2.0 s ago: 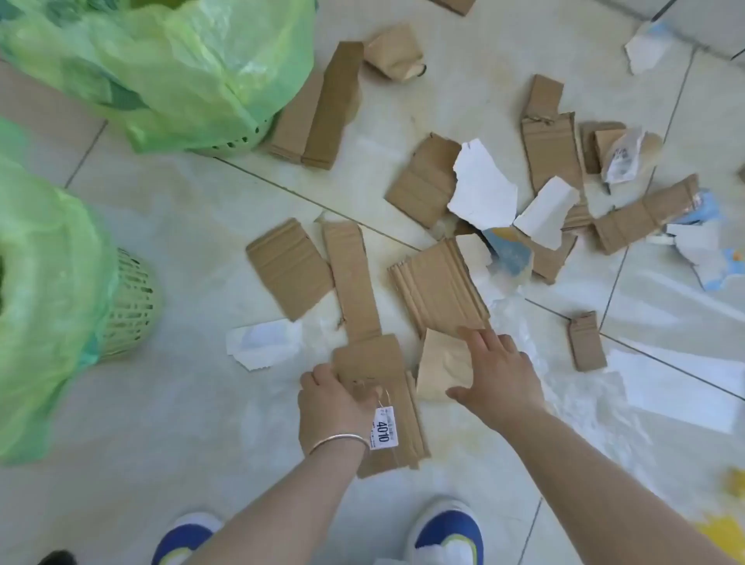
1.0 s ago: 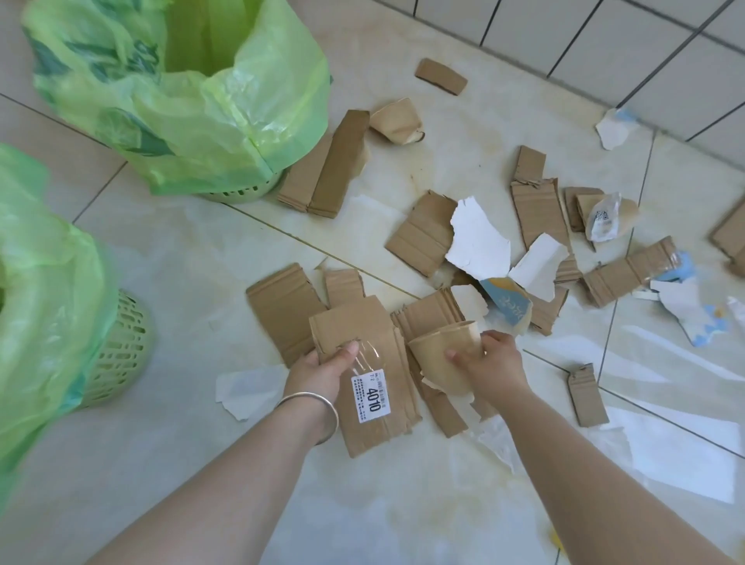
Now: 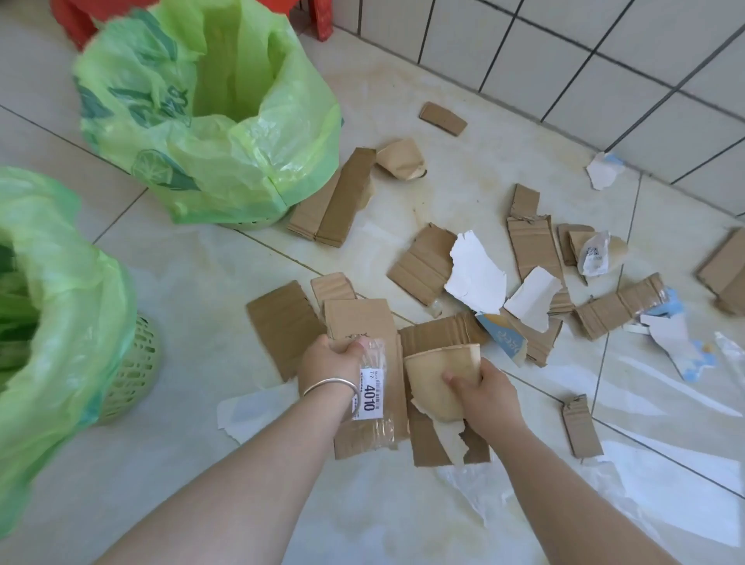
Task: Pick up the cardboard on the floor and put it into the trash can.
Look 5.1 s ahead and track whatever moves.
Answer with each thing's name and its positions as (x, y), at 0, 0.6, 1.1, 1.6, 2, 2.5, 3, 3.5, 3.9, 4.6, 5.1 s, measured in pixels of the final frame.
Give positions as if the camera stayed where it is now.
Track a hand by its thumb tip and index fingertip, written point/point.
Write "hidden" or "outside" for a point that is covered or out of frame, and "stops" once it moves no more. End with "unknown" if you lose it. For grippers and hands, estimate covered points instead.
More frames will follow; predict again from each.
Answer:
cardboard piece with 4010 label: (367, 375) outside outside (5, 323) outside outside stops
narrow cardboard strip: (334, 291) hidden outside hidden hidden hidden hidden hidden hidden hidden hidden
flattened tan paper cup: (442, 379) (204, 159) outside (52, 319) (27, 326) (37, 342) (46, 358) hidden hidden hidden hidden
large torn corrugated cardboard: (442, 361) (117, 180) outside (17, 281) outside hidden hidden hidden hidden hidden hidden
white serrated paper scrap: (256, 411) (256, 411) (256, 411) (256, 411) (256, 411) (256, 411) (256, 411) (274, 405) (284, 327) (313, 321) (336, 292)
rectangular creased cardboard: (285, 326) (285, 326) (285, 326) (285, 326) (285, 326) (285, 326) (285, 326) (285, 326) (285, 326) (314, 345) (348, 312)
rounded white scrap with brown cardboard: (460, 341) (460, 341) (460, 341) (460, 341) (460, 341) (460, 341) (460, 341) (460, 341) (460, 341) (442, 360) (465, 342)
left hand: (363, 335)/(354, 347) outside outside outside outside outside/(22, 254) (220, 399)/(245, 368) (270, 415)/(254, 401) (279, 326)/(261, 319) (306, 320)/(295, 291) (337, 285)/(330, 285)
right hand: (446, 368)/(457, 376) (87, 102)/(180, 102) outside outside/(37, 335) outside/(15, 326) (206, 327)/(164, 354) (372, 368)/(364, 377) (372, 357)/(371, 366) (431, 355)/(420, 360) (442, 365)/(471, 354) (458, 333)/(469, 345)

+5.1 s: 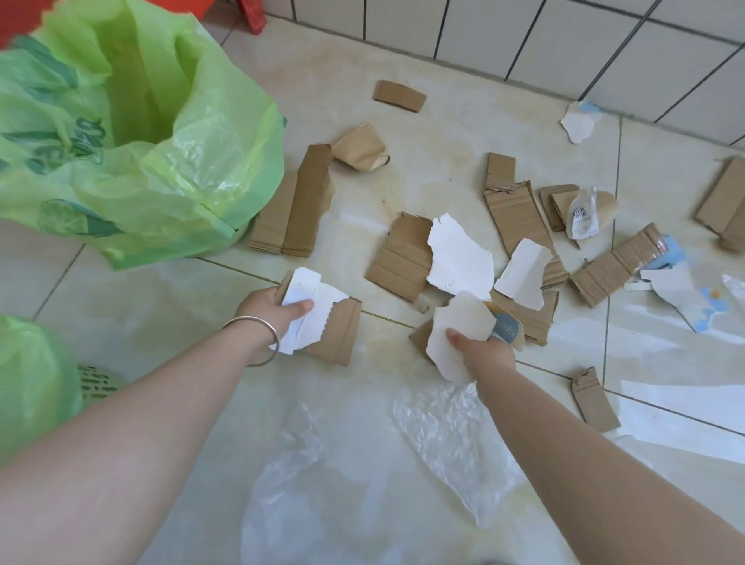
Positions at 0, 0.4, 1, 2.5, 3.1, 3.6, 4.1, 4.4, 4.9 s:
white serrated paper scrap: (310, 309) (335, 310) (472, 342) outside hidden hidden hidden hidden hidden
rectangular creased cardboard: (328, 326) (356, 326) (468, 372) outside hidden hidden hidden hidden hidden
rounded white scrap with brown cardboard: (459, 332) (435, 318) (586, 327) outside outside hidden hidden hidden hidden
blue and tan paper piece: (505, 327) (505, 327) (500, 320) outside hidden hidden hidden hidden hidden
left hand: (311, 300)/(305, 300) (335, 301)/(334, 299) (469, 334)/(460, 320) outside outside outside (629, 366)/(617, 221) outside (706, 440)/(693, 413)
right hand: (448, 327)/(464, 336) (432, 314)/(449, 313) (575, 319)/(588, 321) outside outside outside (733, 379)/(680, 207) outside outside

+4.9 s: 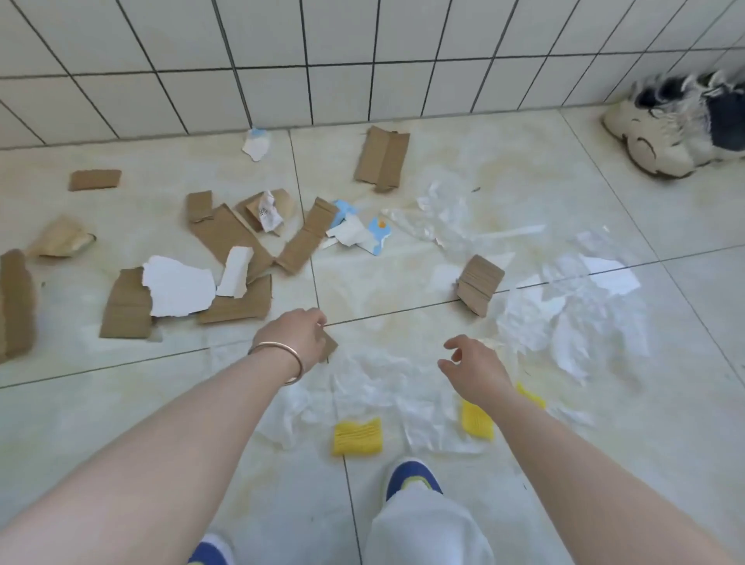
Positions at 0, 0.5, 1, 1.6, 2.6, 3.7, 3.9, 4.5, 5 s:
small cardboard rectangle: (326, 345) (325, 346) (322, 339) (322, 328) (233, 272) (156, 293) (133, 294) outside outside
ribbed cardboard square: (478, 284) (478, 284) (480, 276) (463, 284) (305, 257) (189, 280) (169, 283) outside outside
large torn white paper: (178, 287) (178, 287) (178, 287) (178, 287) (178, 287) (175, 291) (152, 293) outside outside
white paper strip: (235, 271) (235, 271) (235, 271) (235, 271) (240, 255) (152, 268) (129, 266) outside outside
left hand: (318, 330)/(323, 316) (314, 339)/(331, 317) (319, 338)/(318, 318) (321, 324)/(315, 318) (233, 263)/(221, 272) (149, 281)/(157, 292) (128, 281)/(131, 295) outside outside
right hand: (442, 356)/(446, 343) (473, 299)/(471, 298) (463, 284)/(488, 292) (441, 293)/(483, 292) (306, 251)/(314, 256) (183, 277)/(196, 278) (162, 280)/(169, 274) outside outside

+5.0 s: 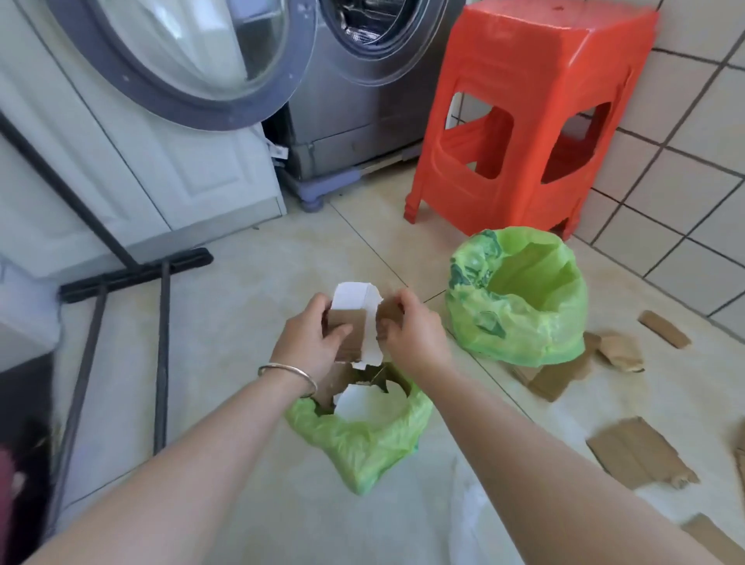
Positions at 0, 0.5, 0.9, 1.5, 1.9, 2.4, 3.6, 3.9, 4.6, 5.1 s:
large torn white paper: (370, 332) (357, 369) hidden hidden hidden hidden hidden hidden hidden hidden
wide torn cardboard piece: (639, 454) (639, 454) (639, 454) (639, 454) (639, 454) (651, 455) outside outside (743, 460) (438, 322)
oblong cardboard scrap: (712, 539) (712, 539) (712, 539) (712, 539) (712, 539) (716, 558) outside outside outside (480, 341)
long wide cardboard panel: outside outside outside outside outside outside outside outside (710, 469) (426, 310)
short cardboard tab: outside outside outside outside outside outside (721, 434) (730, 438) (651, 425) (593, 416)
left hand: (346, 325)/(335, 318) (331, 379)/(335, 371) (397, 343)/(403, 313) outside (673, 482)/(675, 488) (634, 478)/(612, 431) outside/(726, 496) outside (702, 468)/(681, 449) (421, 343)/(409, 330)
right hand: (392, 320)/(383, 311) (374, 373)/(372, 356) (431, 362)/(422, 335) outside outside outside/(736, 537) outside outside outside (446, 350)/(462, 345)

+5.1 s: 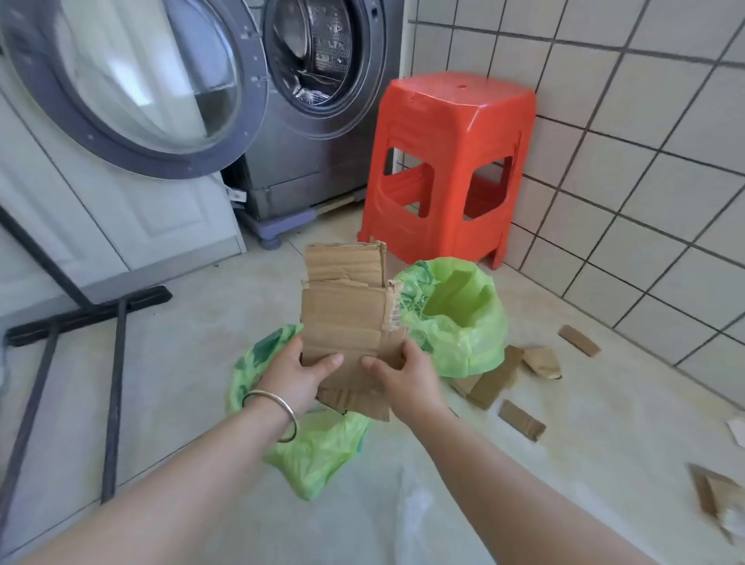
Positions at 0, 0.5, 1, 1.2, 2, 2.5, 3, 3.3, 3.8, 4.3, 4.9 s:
wide torn cardboard piece: (346, 332) (294, 332) (300, 351) (297, 361) stops
long wide cardboard panel: (348, 326) (286, 312) (293, 334) (295, 344) hidden hidden hidden hidden hidden hidden hidden
left hand: (342, 353)/(333, 343) (292, 343)/(283, 334) (302, 361)/(284, 343) (289, 352)/(282, 332) (415, 357)/(424, 339) (691, 503)/(694, 501) outside outside/(718, 484) (744, 522)/(705, 487) (739, 514)/(701, 490) (744, 507)/(729, 501)
right hand: (362, 357)/(374, 353) (322, 343)/(321, 338) (306, 361)/(329, 337) (314, 351)/(312, 323) (418, 364)/(414, 343) outside/(728, 522) outside outside outside outside outside

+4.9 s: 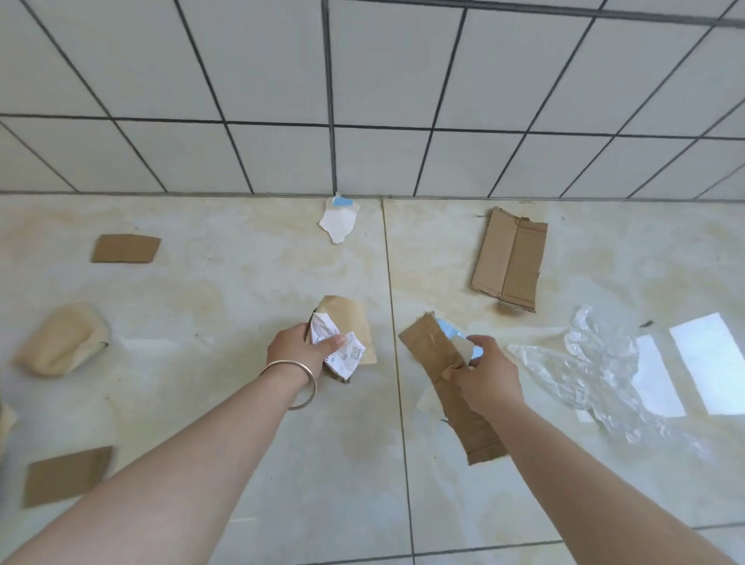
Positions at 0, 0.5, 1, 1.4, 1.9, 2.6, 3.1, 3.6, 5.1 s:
short cardboard tab: (67, 475) (67, 475) (67, 475) (67, 475) (67, 475) (67, 475) (67, 475) (67, 475) (50, 443)
tan paper and cardboard with crumpled label: (340, 337) outside hidden hidden hidden hidden hidden hidden hidden
taped cardboard strip: (454, 388) (178, 389) hidden hidden hidden outside hidden hidden hidden
torn blue and white carton: (461, 347) (176, 324) hidden hidden hidden hidden hidden hidden hidden
long folded cardboard: outside outside outside outside outside outside outside outside (24, 451)
left hand: (343, 333)/(334, 335) outside unknown
right hand: (448, 367)/(463, 343) (126, 376)/(150, 367) unknown

